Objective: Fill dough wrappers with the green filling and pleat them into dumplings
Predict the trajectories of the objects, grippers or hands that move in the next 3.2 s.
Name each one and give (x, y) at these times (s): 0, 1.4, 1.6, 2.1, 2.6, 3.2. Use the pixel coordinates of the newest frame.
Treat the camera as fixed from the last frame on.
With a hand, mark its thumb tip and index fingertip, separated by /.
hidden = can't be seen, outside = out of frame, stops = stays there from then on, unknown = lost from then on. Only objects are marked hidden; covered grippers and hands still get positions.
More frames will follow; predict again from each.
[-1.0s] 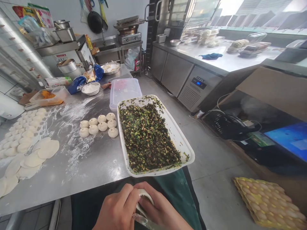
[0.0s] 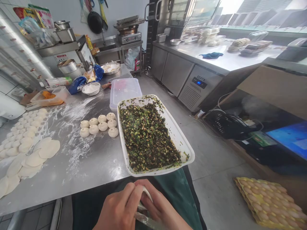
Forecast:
white dough dumpling with green filling: (145, 199) (143, 205) (145, 206) (145, 204) (143, 204) (141, 202)
flat metal filling spatula: (146, 221) (142, 222) (144, 222) (141, 223) (138, 222) (132, 222)
left hand: (133, 200)/(143, 189) (135, 202)/(141, 200) (136, 203)/(144, 196) (136, 202)/(142, 196) (134, 204)/(142, 192) (134, 208)/(140, 191)
right hand: (142, 192)/(135, 192) (144, 177)/(136, 197) (143, 177)/(136, 197) (144, 178)/(134, 192) (143, 178)/(133, 193) (140, 178)/(129, 190)

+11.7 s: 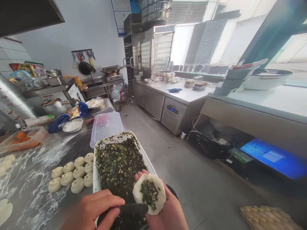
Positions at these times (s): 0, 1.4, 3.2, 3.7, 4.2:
round white dough wrapper: (150, 194) (158, 197) (153, 189) (153, 194) (172, 195)
flat metal filling spatula: (130, 209) (138, 196) hidden hidden (137, 187)
left hand: (118, 205)/(127, 203) (113, 213)/(132, 196) unknown
right hand: (158, 176)/(145, 171) (161, 180)/(153, 173) (159, 169)/(149, 167) (161, 174)/(151, 172) (175, 180)/(167, 170)

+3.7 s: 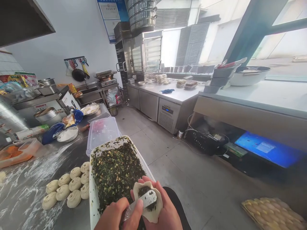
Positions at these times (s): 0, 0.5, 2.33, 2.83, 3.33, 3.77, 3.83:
round white dough wrapper: (148, 201) (167, 199) (151, 201) (148, 201) (155, 209) (186, 218) (187, 219)
flat metal filling spatula: hidden (133, 194) hidden hidden (128, 203) (131, 224) (131, 227)
right hand: (155, 178)/(146, 177) (169, 183)/(161, 174) (154, 180)/(147, 179) (154, 179)/(143, 177) (158, 189)/(149, 179) (184, 203)/(181, 188) (184, 201)/(182, 191)

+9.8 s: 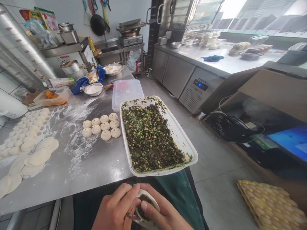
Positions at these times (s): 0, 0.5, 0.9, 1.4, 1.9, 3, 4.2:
round white dough wrapper: (146, 206) (147, 207) (147, 206) (146, 201) (145, 200) (147, 206) (146, 206)
flat metal filling spatula: (141, 221) (144, 227) (145, 229) (142, 227) (145, 225) (142, 225) (137, 225)
left hand: (136, 199)/(143, 189) (137, 204)/(143, 202) (137, 207)/(145, 204) (134, 202)/(143, 194) (140, 207)/(145, 191) (133, 204)/(145, 190) (139, 208)/(145, 195)
right hand: (144, 203)/(134, 193) (140, 201)/(137, 204) (140, 206)/(139, 209) (145, 194)/(136, 190) (141, 203)/(135, 195) (149, 180)/(140, 200) (145, 178)/(135, 197)

